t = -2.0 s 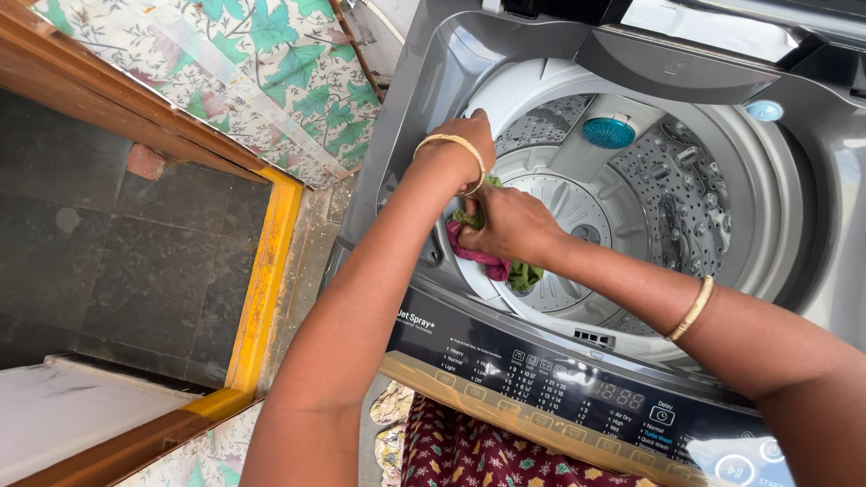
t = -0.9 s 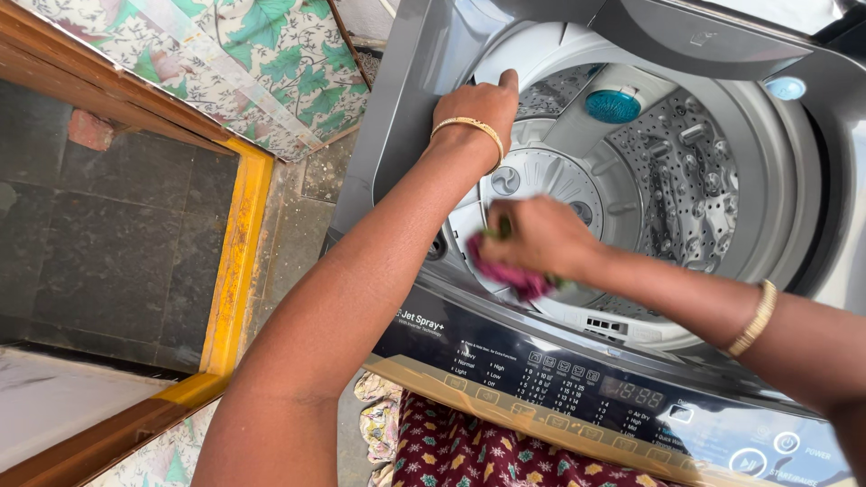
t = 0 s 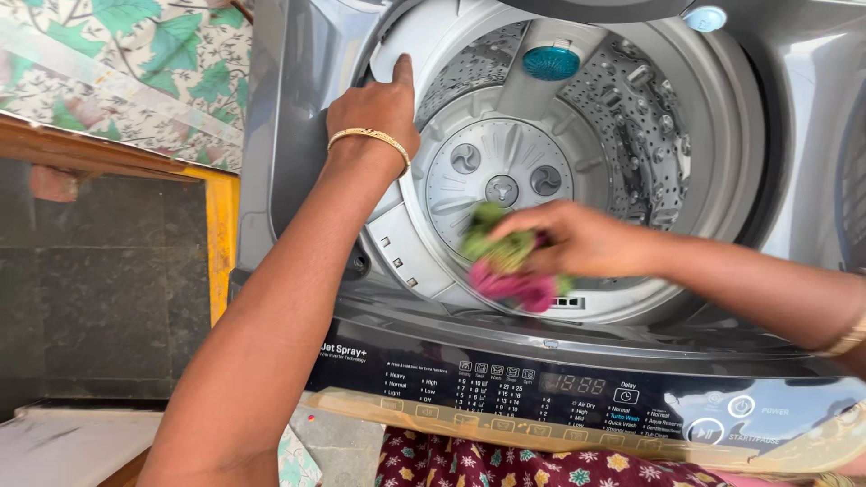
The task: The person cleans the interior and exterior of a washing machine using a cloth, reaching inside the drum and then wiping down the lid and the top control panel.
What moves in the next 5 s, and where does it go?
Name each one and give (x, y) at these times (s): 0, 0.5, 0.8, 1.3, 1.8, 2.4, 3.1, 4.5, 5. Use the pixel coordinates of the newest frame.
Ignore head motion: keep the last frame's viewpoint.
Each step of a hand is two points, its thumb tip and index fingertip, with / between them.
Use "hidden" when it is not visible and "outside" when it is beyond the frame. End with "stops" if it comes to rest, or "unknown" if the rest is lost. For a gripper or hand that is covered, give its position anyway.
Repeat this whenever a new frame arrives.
green and magenta cloth: (509, 262) (638, 297) (628, 268) (622, 235) (592, 228) (613, 274) (694, 260) (561, 293) (664, 273)
left hand: (388, 129)/(394, 56) (399, 124)/(406, 55) (435, 147)/(431, 106) (461, 323)/(512, 265) (495, 296)/(482, 256) (512, 305)/(499, 256) (512, 308)/(498, 261) (494, 303)/(507, 228) (503, 311)/(541, 204)
right hand: (527, 275)/(486, 253) (666, 310)/(630, 315) (639, 285)/(615, 251) (630, 252)/(618, 217) (616, 253)/(586, 219) (645, 319)/(613, 250) (726, 264)/(704, 254) (513, 276)/(502, 252) (664, 281)/(637, 262)

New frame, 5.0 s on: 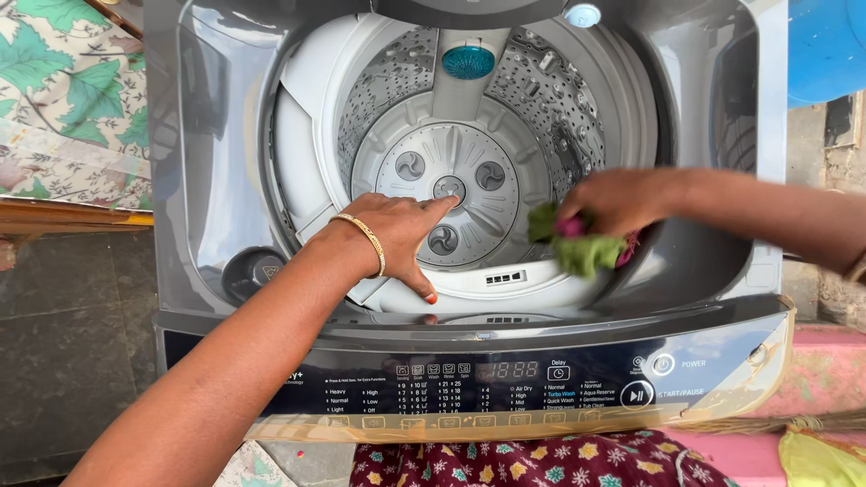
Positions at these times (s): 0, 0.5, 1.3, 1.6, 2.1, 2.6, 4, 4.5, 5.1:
green and magenta cloth: (585, 243) (472, 283) (477, 282) (556, 265) (582, 206) (562, 160) (608, 103) (615, 153) (570, 49)
left hand: (428, 308)/(451, 198) (418, 313)/(459, 183) (415, 315)/(436, 196) (412, 315)/(394, 259) (544, 259)/(507, 254) (570, 212)/(547, 196) (640, 127)/(619, 107) (631, 185)/(609, 180) (593, 36)/(571, 53)
right hand: (585, 252)/(560, 238) (491, 287)/(464, 284) (492, 299)/(460, 272) (562, 271)/(523, 253) (603, 202)/(562, 184) (563, 162)/(556, 116) (678, 88)/(692, 62) (702, 61)/(706, 47) (708, 61)/(713, 33)

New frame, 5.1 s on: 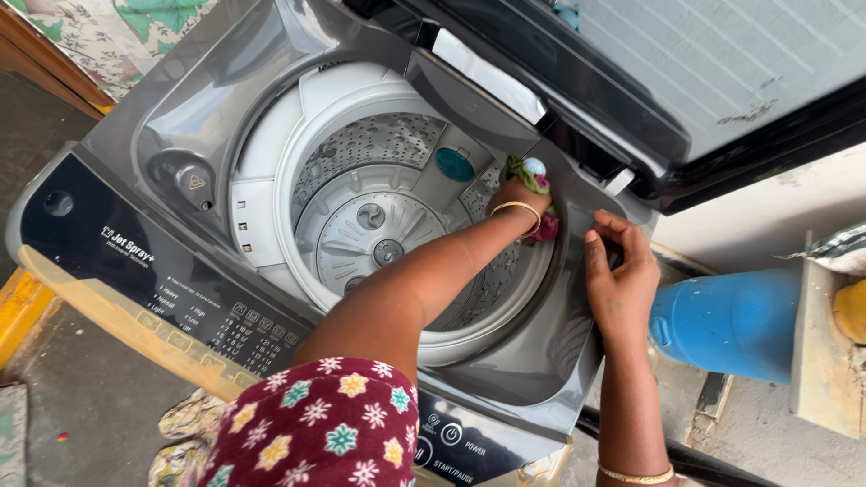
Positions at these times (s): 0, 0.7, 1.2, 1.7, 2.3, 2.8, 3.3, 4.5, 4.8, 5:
green and magenta cloth: (530, 189) (525, 263) (463, 320) (510, 174) (517, 193) (473, 307) (463, 152) (505, 184) (517, 258) (489, 214)
left hand: (548, 191)/(530, 193) (538, 291)/(529, 272) (446, 355)/(429, 333) (530, 183)/(516, 190) (537, 199)/(522, 199) (511, 304)/(500, 298) (475, 152)/(466, 152) (496, 190)/(497, 190) (487, 250)/(486, 246) (479, 173)/(479, 174)
right hand: (590, 236)/(601, 220) (587, 239)/(594, 222) (584, 241)/(574, 236) (577, 240)/(566, 237) (574, 245)/(564, 245) (582, 251)/(566, 254) (580, 243)/(569, 236) (559, 241)/(563, 236) (560, 241)/(570, 221) (561, 242)/(567, 235)

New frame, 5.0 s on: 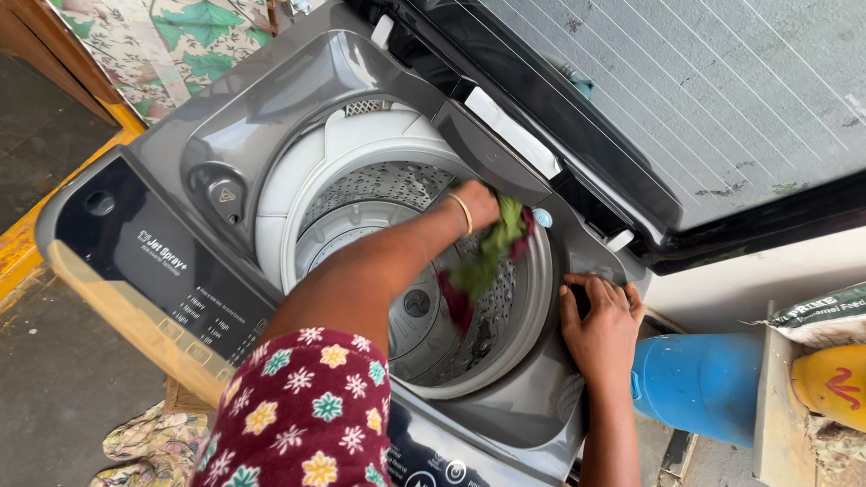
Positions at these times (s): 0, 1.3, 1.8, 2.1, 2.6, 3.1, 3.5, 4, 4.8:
green and magenta cloth: (490, 252) (518, 241) (481, 345) (398, 348) (439, 225) (422, 199) (422, 165) (427, 175) (420, 182)
left hand: (485, 212)/(484, 212) (509, 259)/(516, 248) (454, 351)/(475, 349) (363, 332)/(371, 340) (459, 222)/(462, 213) (398, 139)/(414, 118) (383, 144)/(386, 126) (382, 126)/(391, 96) (381, 121)/(390, 93)
right hand: (565, 290)/(571, 284) (578, 286)/(579, 287) (573, 289)/(574, 286) (576, 289)/(575, 287) (452, 225)/(443, 215) (442, 189)/(446, 187) (411, 153)/(417, 148) (449, 162)/(454, 163) (434, 180)/(434, 183)

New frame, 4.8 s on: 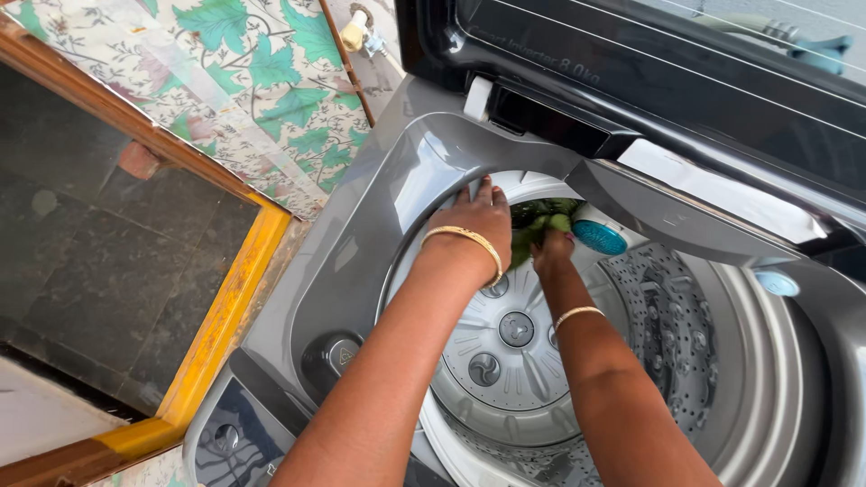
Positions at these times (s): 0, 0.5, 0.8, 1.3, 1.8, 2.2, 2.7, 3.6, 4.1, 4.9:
green and magenta cloth: (537, 226) (450, 345) (454, 341) (490, 299) (525, 259) (552, 228) (592, 447) (562, 422) (551, 416) (504, 222)
left hand: (491, 230)/(493, 187) (486, 234)/(493, 197) (492, 231)/(500, 209) (489, 231)/(500, 199) (486, 241)/(498, 202) (491, 228)/(498, 194) (483, 235)/(482, 221) (488, 235)/(496, 198) (471, 240)/(491, 198) (478, 155)/(478, 105)
right hand: (553, 221)/(554, 222) (422, 360)/(413, 366) (433, 309)/(422, 311) (436, 346)/(422, 347) (483, 234)/(469, 230) (502, 226)/(498, 214) (624, 452)/(599, 439) (508, 425)/(525, 435) (590, 458)/(581, 454) (481, 249)/(482, 230)

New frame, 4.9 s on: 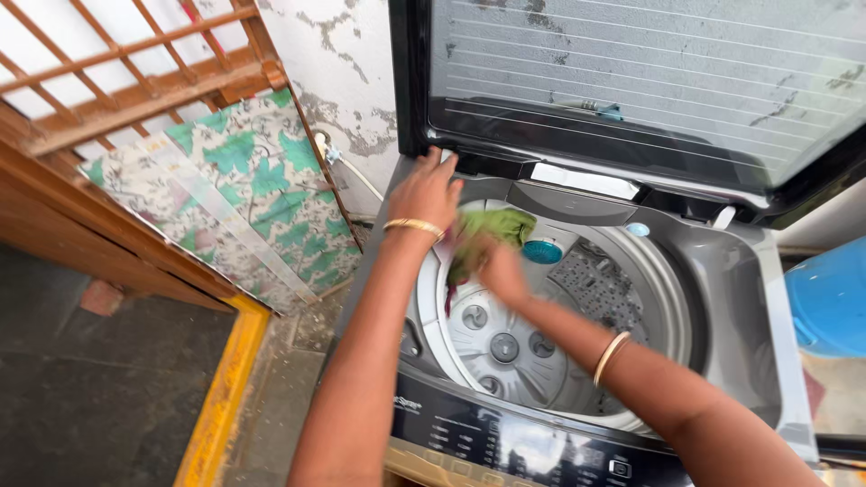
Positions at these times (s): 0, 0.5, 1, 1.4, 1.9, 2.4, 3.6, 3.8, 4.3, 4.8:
green and magenta cloth: (480, 235) (480, 226) (442, 281) (453, 243) (399, 197) (416, 197) (419, 179) (403, 254) (398, 269) (396, 342)
left hand: (459, 188)/(451, 163) (447, 224)/(422, 180) (397, 168)/(391, 171) (409, 181)/(390, 158) (369, 180)/(356, 176) (402, 181)/(400, 173) (397, 158)/(399, 149) (379, 221)/(384, 217) (372, 255)/(378, 248) (340, 341)/(354, 328)
right hand: (470, 257)/(467, 245) (476, 238)/(482, 232) (404, 239)/(411, 218) (401, 213)/(397, 201) (409, 237)/(397, 200) (421, 196)/(403, 174) (431, 192)/(409, 172) (403, 255)/(389, 242) (402, 274)/(389, 269) (406, 345)/(388, 344)

